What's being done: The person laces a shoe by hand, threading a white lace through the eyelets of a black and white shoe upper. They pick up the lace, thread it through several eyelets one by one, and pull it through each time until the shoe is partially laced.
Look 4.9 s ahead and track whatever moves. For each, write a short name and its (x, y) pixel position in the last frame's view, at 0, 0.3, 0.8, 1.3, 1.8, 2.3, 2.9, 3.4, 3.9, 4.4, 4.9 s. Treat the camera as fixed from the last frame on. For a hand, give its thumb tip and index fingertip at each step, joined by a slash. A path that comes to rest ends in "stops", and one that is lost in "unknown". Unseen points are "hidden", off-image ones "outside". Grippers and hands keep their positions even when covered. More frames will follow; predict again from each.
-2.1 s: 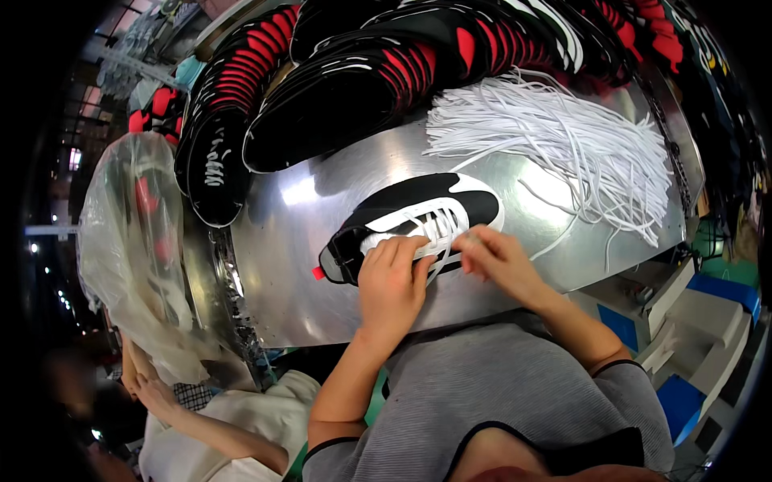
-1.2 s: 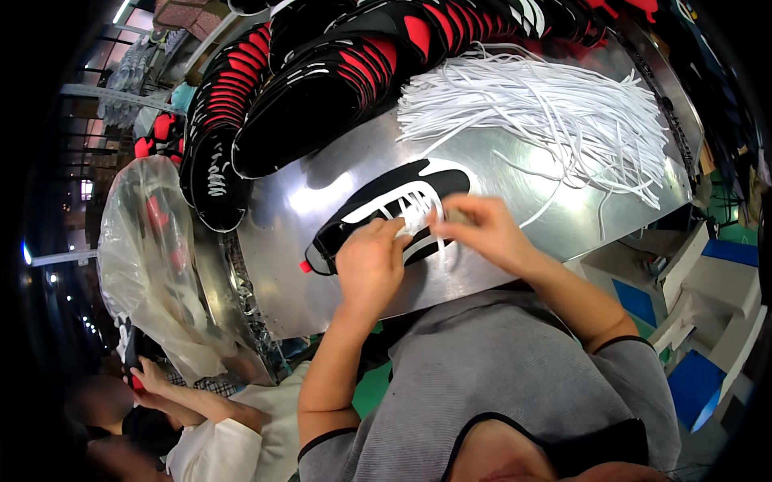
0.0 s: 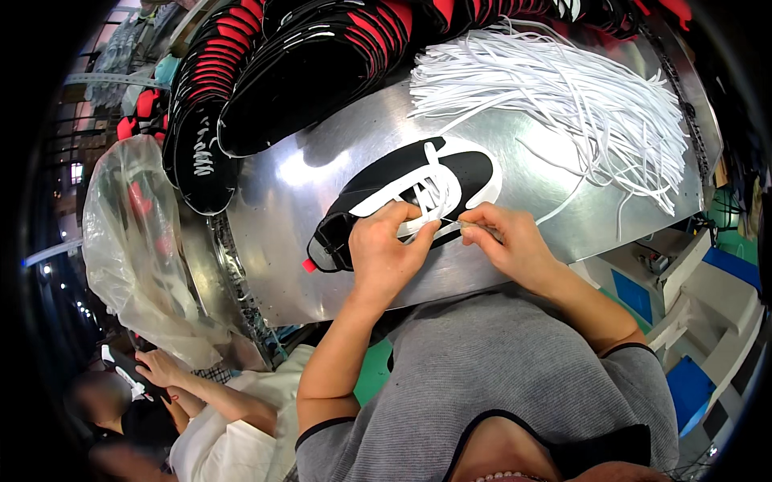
black and white shoe upper: (404, 202) (407, 203) (399, 222) (398, 223) (409, 221) (398, 223) (400, 224) (394, 229) (400, 229) (391, 232) (395, 235)
white shoelace: (434, 193) (441, 193) (442, 230) (443, 252) (442, 226) (430, 228) (435, 229) (411, 243) (424, 223) (432, 220) (415, 226)
small lacing hook tool: (473, 225) (478, 229) (525, 201) (431, 212) (481, 187) (435, 190) hidden hidden hidden (461, 179) (450, 224)
left hand: (435, 225)/(419, 219) (437, 228)/(423, 220) (424, 246)/(417, 242) (426, 249)/(422, 245) (432, 246)/(398, 195) (422, 212)/(390, 193) (414, 218)/(390, 193) (392, 221)/(383, 197) (398, 224)/(382, 197) (423, 243)/(392, 199) (393, 216)/(376, 191)
right hand: (465, 232)/(466, 224) (465, 232)/(468, 220) (513, 212)/(517, 194) (428, 229)/(424, 213) (452, 207)/(449, 194) (422, 197)/(419, 186) (443, 209)/(447, 203) (408, 214)/(406, 198) (448, 183)/(455, 174) (438, 182)/(439, 170) (430, 235)/(422, 230)

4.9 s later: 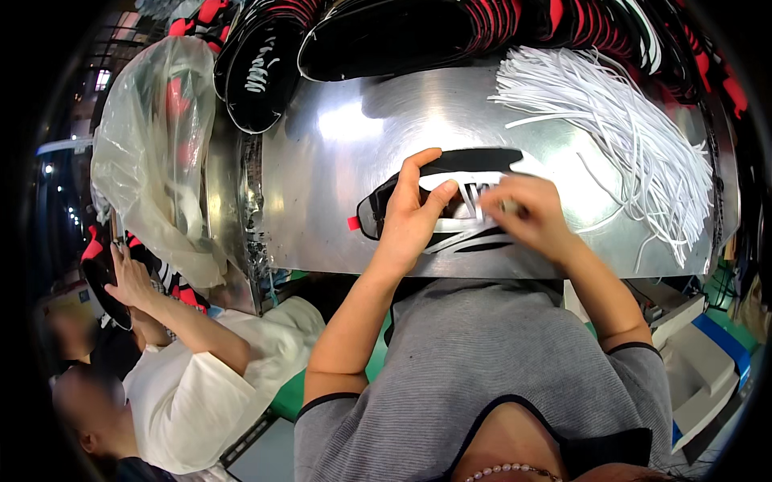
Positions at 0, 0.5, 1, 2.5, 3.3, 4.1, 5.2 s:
black and white shoe upper: (449, 202) (458, 181) (458, 181) (459, 187) (428, 195) (265, 98) (250, 89)
white shoelace: (475, 199) (479, 190) (481, 183) (485, 189) (454, 172) (265, 90) (252, 84)
small lacing hook tool: (509, 207) (501, 231) (504, 206) (523, 147) (506, 150) (583, 165) hidden
left hand: (456, 183)/(441, 156) (459, 193)/(438, 153) (458, 216)/(450, 201) (460, 228)/(449, 207) (382, 246)/(403, 222) (312, 61)/(298, 52) (459, 216)/(444, 188)
right hand: (486, 212)/(482, 205) (483, 235)/(476, 221) (476, 209)/(479, 211) (504, 145)/(510, 133) (486, 149)/(490, 137) (584, 167)/(590, 167) unknown

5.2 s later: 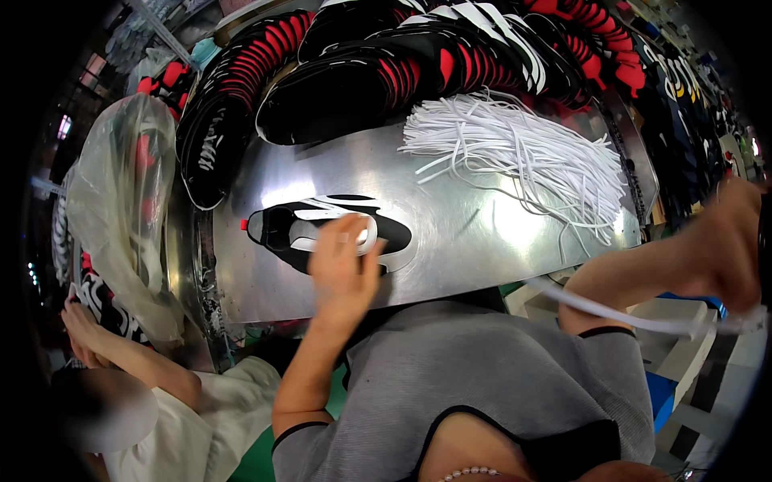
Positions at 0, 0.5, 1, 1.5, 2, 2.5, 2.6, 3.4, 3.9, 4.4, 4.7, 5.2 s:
small lacing hook tool: hidden (390, 204) (395, 200) (397, 218) (388, 214) hidden hidden hidden (474, 294) (413, 198) (395, 187) (405, 224)
black and white shoe upper: (328, 235) (325, 248) (333, 214) (333, 225) (332, 224) (328, 231) (329, 224) (341, 204) (268, 134) (352, 223) (349, 229) (355, 221)
white shoelace: hidden (439, 284) (443, 280) (376, 221) (399, 248) (406, 258) (394, 243) (389, 225) (352, 188) (388, 209) (386, 205) (394, 199)
left hand: (379, 247)/(363, 224) (338, 221)/(345, 242) (351, 201)/(368, 200) (357, 216)/(362, 209) (360, 220)/(366, 212) (369, 224)/(368, 208) (361, 221)/(368, 212) (365, 232)/(359, 221) (286, 160)/(275, 145) (373, 236)/(366, 222) (388, 218)/(374, 223) (379, 212)/(370, 221)

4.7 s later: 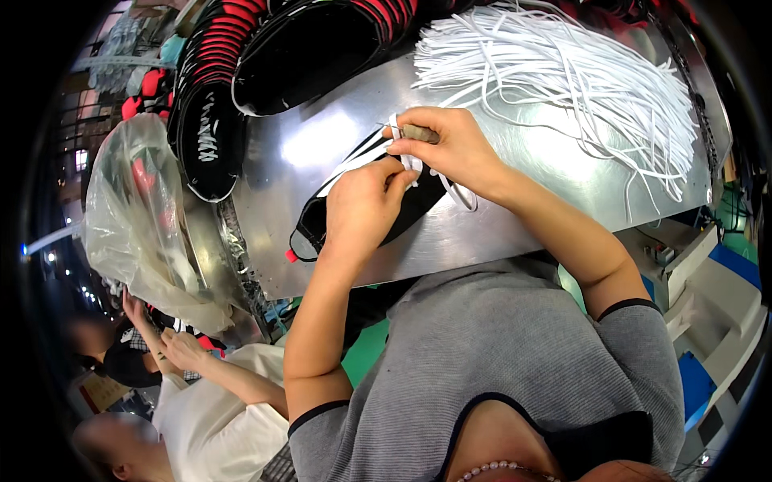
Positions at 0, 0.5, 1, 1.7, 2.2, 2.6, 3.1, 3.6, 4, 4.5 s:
small lacing hook tool: (417, 134) (438, 177) (455, 163) (484, 142) (496, 144) (522, 139) (534, 145) (502, 143) (487, 129) (469, 154)
black and white shoe upper: (368, 193) (375, 181) (375, 188) (373, 188) (388, 182) (405, 157) (429, 152) (410, 152) (410, 160) (409, 171)
white shoelace: (410, 157) (420, 147) (414, 151) (444, 226) (443, 218) (380, 156) (428, 174) (469, 174) (466, 172) (461, 199)
left hand: (414, 173)/(400, 178) (403, 165)/(395, 176) (406, 190)/(406, 175) (419, 198)/(420, 194) (414, 180)/(417, 182) (311, 159)/(307, 157) (340, 187)/(338, 183) (456, 146)/(452, 138) (429, 126)/(438, 158) (439, 161)/(433, 163)
right hand: (397, 146)/(398, 131) (437, 178)/(445, 173) (433, 180)/(436, 163) (445, 174)/(466, 134) (456, 160)/(481, 142) (482, 146)/(502, 133) (514, 153)/(528, 135) (470, 153)/(466, 146) (455, 135)/(458, 122) (450, 160)/(460, 140)

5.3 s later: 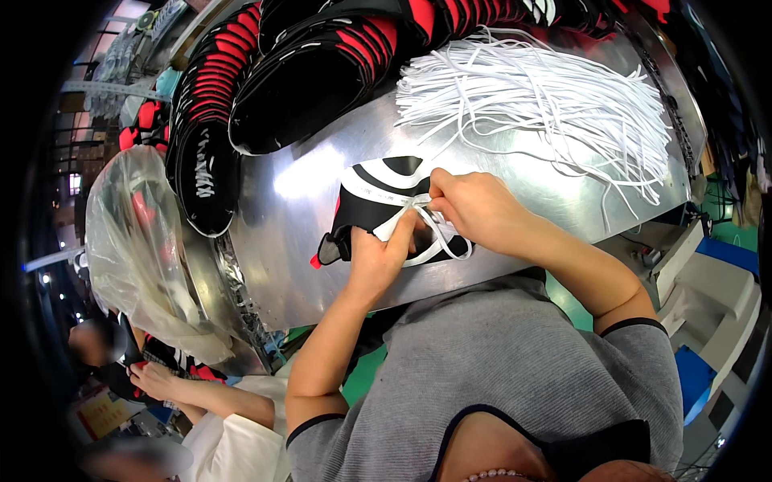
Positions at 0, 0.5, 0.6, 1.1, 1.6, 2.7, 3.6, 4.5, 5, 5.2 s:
small lacing hook tool: (427, 202) hidden hidden hidden hidden (455, 206) (436, 199) (459, 155) (427, 186) (438, 190)
black and white shoe upper: (393, 213) (398, 216) (393, 209) (397, 197) (409, 200) (403, 185) (393, 213) (404, 215) (397, 220) (393, 220)
white shoelace: (437, 229) (440, 227) (440, 212) (438, 195) (318, 215) (439, 176) (436, 232) (434, 208) (427, 221) (422, 218)
left hand: (413, 215)/(418, 225) (404, 206)/(418, 218) (400, 199)/(413, 214) (413, 185)/(405, 169) (171, 298)/(169, 284) (423, 209)/(412, 203) (420, 246)/(416, 243) (425, 247)/(418, 242) (408, 213)/(388, 197) (406, 216)/(388, 206)
right hand: (435, 206)/(442, 198) (435, 194)/(439, 187) (438, 173)/(438, 171) (421, 152)/(422, 154) (424, 128)/(423, 133) (453, 212)/(454, 206) (429, 215)/(427, 206) (426, 192)/(422, 180) (409, 201)/(408, 196) (422, 198)/(425, 182)

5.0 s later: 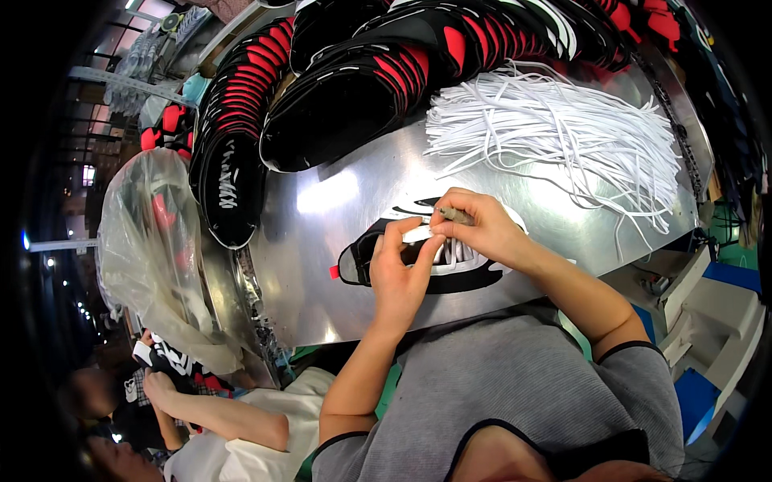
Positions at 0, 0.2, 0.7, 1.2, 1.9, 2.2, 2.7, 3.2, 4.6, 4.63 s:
small lacing hook tool: (455, 216) (467, 221) (489, 215) (511, 210) (520, 239) (523, 251) (492, 264) (467, 194) (504, 246) (524, 235)
black and white shoe upper: (425, 247) (421, 247) (427, 244) (431, 231) (428, 215) (414, 204) (419, 224) (412, 230) stops
white shoelace: (454, 249) (450, 246) (447, 257) (466, 233) (465, 227) (444, 200) (456, 236) (450, 217) (454, 227) (457, 230)
left hand: (434, 241)/(416, 224) (432, 244)/(416, 233) (433, 258)/(423, 234) (420, 234)/(416, 214) (444, 240)/(433, 230) (434, 229)/(419, 223) (436, 245)/(431, 227) (450, 245)/(432, 228) (442, 258)/(435, 254) (440, 260)/(432, 257)
right hand: (438, 230)/(436, 224) (451, 227)/(454, 212) (448, 248)/(451, 235) (498, 219)/(506, 207) (507, 307)/(504, 303) (498, 261)/(495, 253) (470, 278)/(469, 271) (448, 199)/(452, 186) (496, 248)/(499, 232) (509, 241)/(512, 224)

